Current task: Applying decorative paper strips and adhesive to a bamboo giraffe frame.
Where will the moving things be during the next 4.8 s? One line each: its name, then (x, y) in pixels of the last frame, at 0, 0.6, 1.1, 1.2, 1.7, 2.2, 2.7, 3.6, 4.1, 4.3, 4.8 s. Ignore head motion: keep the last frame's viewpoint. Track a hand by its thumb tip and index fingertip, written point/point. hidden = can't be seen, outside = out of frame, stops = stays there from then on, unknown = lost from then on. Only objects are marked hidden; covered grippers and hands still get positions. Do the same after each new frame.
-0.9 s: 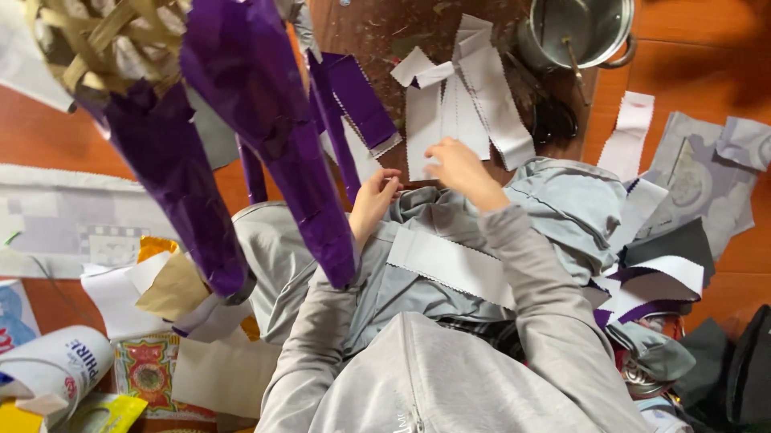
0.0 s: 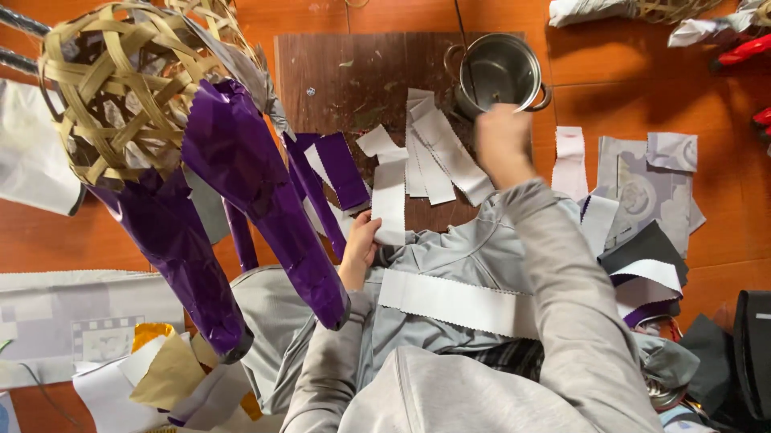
purple and white paper strip: (389, 192) (389, 195) (389, 199) (388, 195) (381, 180) (382, 176) (384, 181) (379, 211) (358, 295) (265, 391) (213, 342)
thin wooden glue brush: (518, 109) (419, 189) (403, 159) (401, 194) (409, 254) (410, 185) (387, 135) (472, 166) stops
left hand: (379, 218)/(380, 210) (387, 235)/(390, 225) (394, 250)/(396, 237) (393, 248)/(396, 237) (375, 219)/(391, 214) (376, 216)/(388, 209) (382, 221)/(390, 217) (386, 241)/(381, 210) (311, 330)/(328, 257) (197, 378)/(212, 343) (193, 329)/(186, 315)
right hand: (488, 139)/(493, 132) (458, 199)/(446, 188) (422, 183)/(420, 175) (432, 216)/(428, 204) (461, 286)/(447, 272) (465, 224)/(449, 204) (417, 165)/(405, 150) (487, 149)/(461, 161) (415, 321)/(410, 306) (392, 387)/(386, 384) (238, 346)/(237, 343)

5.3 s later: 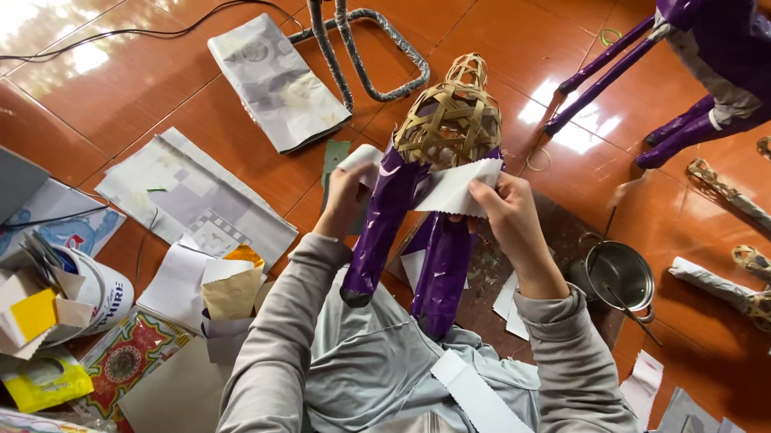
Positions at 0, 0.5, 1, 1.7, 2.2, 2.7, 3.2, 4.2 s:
purple and white paper strip: (443, 190) (444, 182) (460, 182) (438, 170) (430, 149) (427, 154) (424, 153) (442, 155)
bamboo giraffe frame with purple legs: (441, 159) (441, 159) (441, 159) (468, 152) (463, 157) (459, 158) (461, 159) (463, 151)
left hand: (367, 163)/(369, 156) (397, 154)/(393, 154) (443, 177)/(446, 158) (441, 187)/(436, 165) (416, 145)/(419, 144) (410, 137)/(401, 132) (405, 130)/(396, 126) (433, 152)/(430, 132)
right hand: (474, 184)/(457, 189) (479, 175)/(476, 182) (481, 173)/(475, 180) (443, 154)/(448, 174) (469, 178)/(478, 160) (472, 174)/(474, 163) (473, 168)/(479, 159) (477, 162)/(482, 154)

